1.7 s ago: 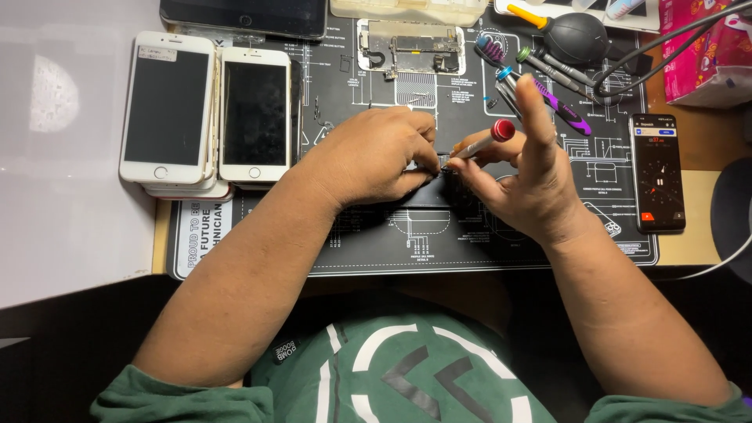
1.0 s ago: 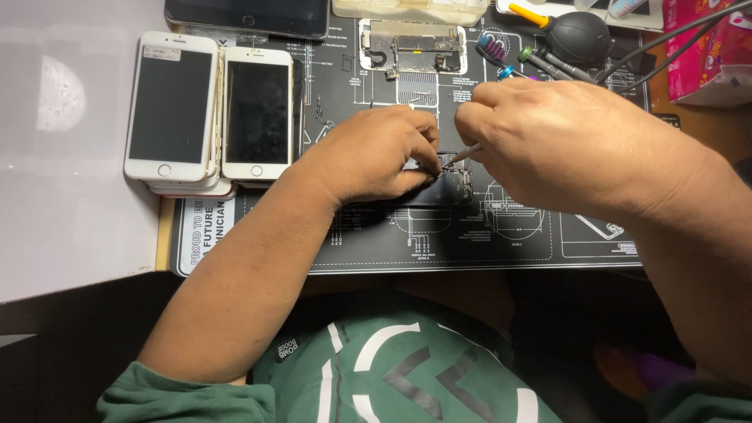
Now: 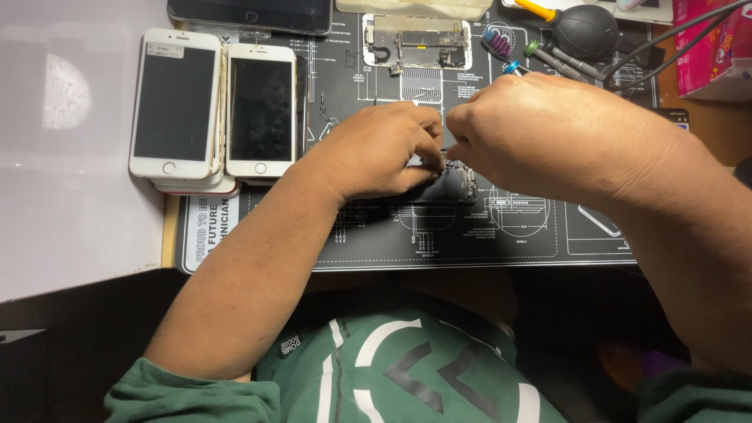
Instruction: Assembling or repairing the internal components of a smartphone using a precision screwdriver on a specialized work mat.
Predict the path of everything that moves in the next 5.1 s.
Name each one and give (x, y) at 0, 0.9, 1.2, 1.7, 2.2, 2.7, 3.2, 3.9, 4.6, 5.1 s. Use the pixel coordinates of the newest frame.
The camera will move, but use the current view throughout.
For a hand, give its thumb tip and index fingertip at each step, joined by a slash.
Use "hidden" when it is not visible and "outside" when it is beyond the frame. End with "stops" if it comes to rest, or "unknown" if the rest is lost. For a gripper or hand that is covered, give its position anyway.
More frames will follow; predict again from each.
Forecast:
red-capped precision screwdriver: hidden (472, 138) (466, 148) (472, 143) (480, 144) (597, 154) (564, 165) (570, 160) (547, 136) (513, 151)
open dark phone housing: (430, 186) (429, 185) (432, 186) (432, 186) (432, 187) (435, 185) (439, 182) (439, 182) (422, 209) (428, 218)
left hand: (429, 174)/(435, 180) (433, 173)/(437, 177) (434, 175)/(436, 177) (432, 174)/(438, 177) (435, 174)/(438, 177) (447, 185)/(453, 185) (450, 196)/(462, 193) (462, 159)/(464, 150) (452, 165)/(438, 157) (458, 201)/(471, 173)
right hand: (461, 146)/(493, 145) (470, 154)/(476, 146) (467, 153)/(497, 147) (473, 156)/(498, 155) (472, 159)/(489, 151) (623, 145)/(627, 154) (594, 149)/(580, 161) (592, 158)/(568, 157) (546, 162)/(544, 157) (522, 162)/(531, 153)

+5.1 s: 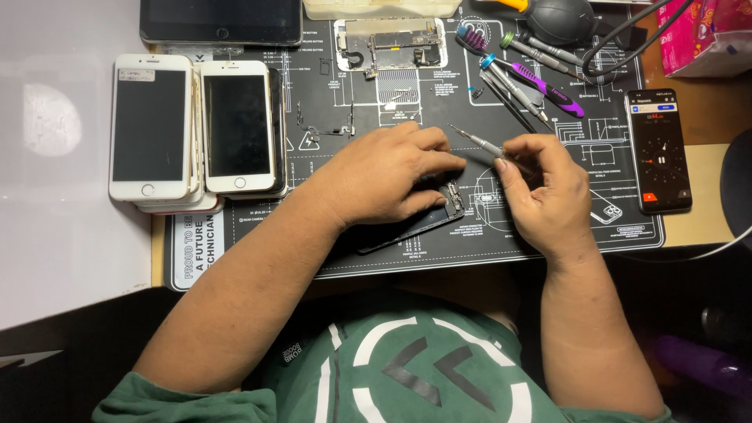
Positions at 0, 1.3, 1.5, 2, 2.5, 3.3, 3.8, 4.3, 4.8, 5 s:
red-capped precision screwdriver: (489, 147) (425, 142) stops
open dark phone housing: (411, 220) (419, 204) (417, 206) (415, 205) (412, 208) (415, 209) stops
left hand: (440, 200)/(451, 172) (430, 158)/(413, 138) (432, 162)/(407, 138) (413, 133)/(402, 129) (408, 137)/(407, 135) (417, 152)/(418, 151) (422, 163)/(427, 163) (425, 167)/(431, 167) (422, 169)/(436, 169) (422, 166)/(439, 164)
right hand: (503, 156)/(511, 147) (468, 89)/(500, 96) (475, 90)/(495, 107) (479, 93)/(491, 97) (442, 147)/(447, 151) (448, 158)/(449, 157) (446, 162)/(451, 163) (455, 156)/(456, 152) (456, 165)/(455, 162) (457, 166)/(456, 163)

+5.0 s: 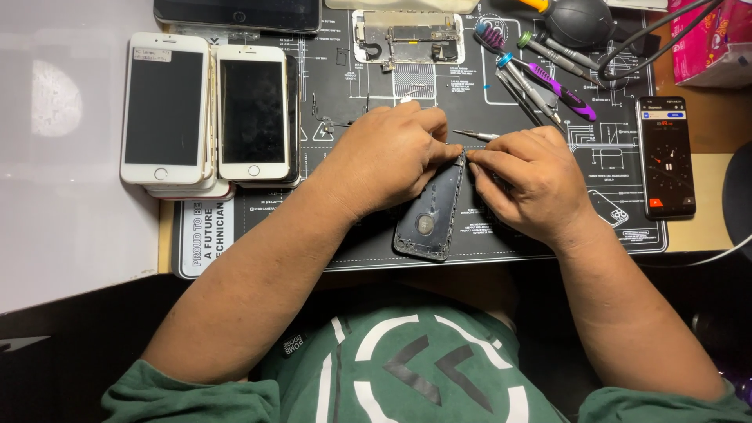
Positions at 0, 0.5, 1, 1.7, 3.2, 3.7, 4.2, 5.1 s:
left hand: (438, 161)/(455, 160) (436, 150)/(443, 136) (433, 148)/(435, 137) (470, 157)/(474, 133) (438, 142)/(458, 124) (430, 121)/(445, 118) (436, 132)/(441, 129) (451, 137)/(467, 130)
right hand: (472, 163)/(471, 160) (471, 162)/(469, 155) (462, 146)/(465, 145) (476, 146)/(469, 151) (465, 145)/(461, 141) (468, 153)/(471, 149) (464, 154)/(460, 150) (478, 145)/(479, 132)

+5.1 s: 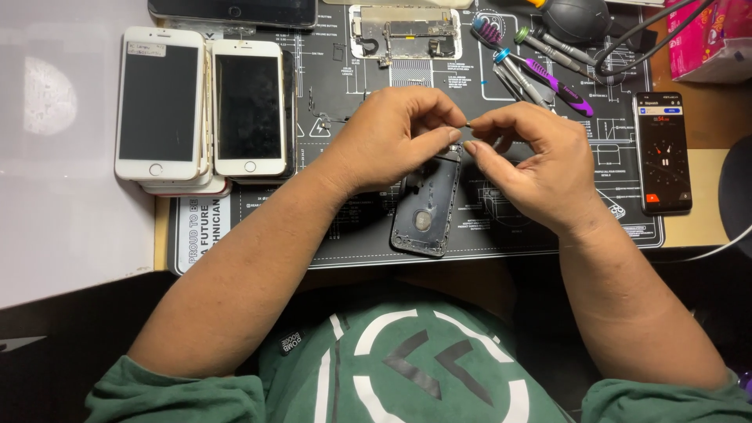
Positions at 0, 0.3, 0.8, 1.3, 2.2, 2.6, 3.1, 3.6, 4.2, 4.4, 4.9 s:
left hand: (447, 134)/(463, 126) (464, 130)/(473, 125) (456, 122)/(464, 121) (442, 135)/(462, 130) (431, 116)/(441, 112) (433, 139)/(445, 141) (444, 157)/(448, 157) (443, 146)/(442, 144) (439, 142)/(460, 119) (451, 154)/(461, 140) (455, 146)/(453, 144)
right hand: (474, 141)/(475, 129) (478, 137)/(478, 130) (461, 135)/(461, 133) (466, 137)/(465, 133) (458, 154)/(462, 150) (467, 150)/(467, 148) (461, 153)/(461, 144) (467, 155)/(467, 145) (470, 143)/(474, 148) (475, 143)/(481, 159) (474, 133)/(468, 155)

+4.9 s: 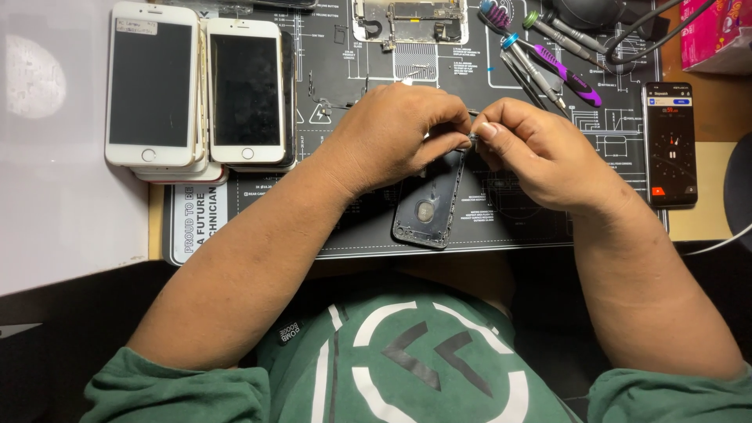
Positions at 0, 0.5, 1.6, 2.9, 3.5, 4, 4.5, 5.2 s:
left hand: (461, 135)/(459, 133) (460, 124)/(454, 129) (431, 109)/(436, 115) (448, 126)/(436, 131) (438, 127)/(437, 129) (433, 122)/(432, 125) (430, 123)/(432, 127) (434, 126)/(432, 132)
right hand: (481, 122)/(474, 145) (481, 125)/(480, 103) (463, 129)/(449, 115) (473, 144)/(471, 138) (476, 150)/(457, 133) (474, 142)/(461, 129) (462, 148)/(454, 133) (469, 153)/(455, 135)

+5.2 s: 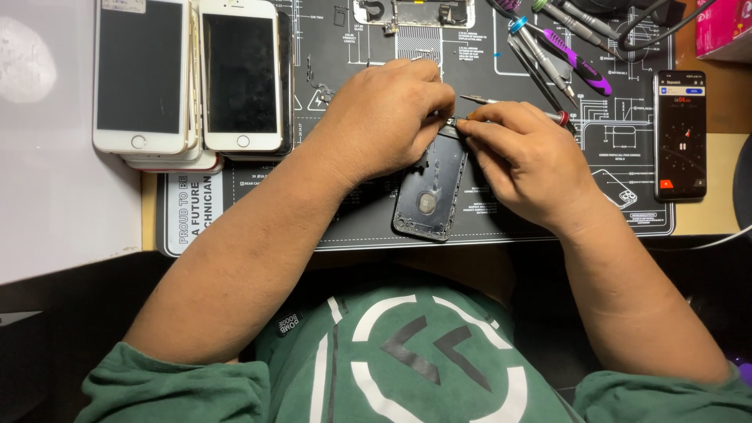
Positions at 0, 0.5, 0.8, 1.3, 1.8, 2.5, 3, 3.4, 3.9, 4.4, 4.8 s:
left hand: (438, 115)/(436, 121) (441, 122)/(437, 124) (451, 122)/(437, 126) (444, 109)/(442, 122) (449, 105)/(445, 114) (431, 44)/(428, 52) (396, 20)/(404, 28) (393, 32)/(396, 37) (408, 54)/(405, 57) (422, 74)/(422, 72) (424, 110)/(427, 102)
right hand: (473, 143)/(459, 124) (469, 141)/(461, 125) (489, 127)/(479, 114) (501, 119)/(489, 110) (502, 119)/(489, 110) (499, 121)/(489, 110) (499, 114)/(492, 103) (479, 82)/(477, 74) (461, 27)/(485, 30) (473, 35)/(483, 38) (488, 84)/(486, 80)

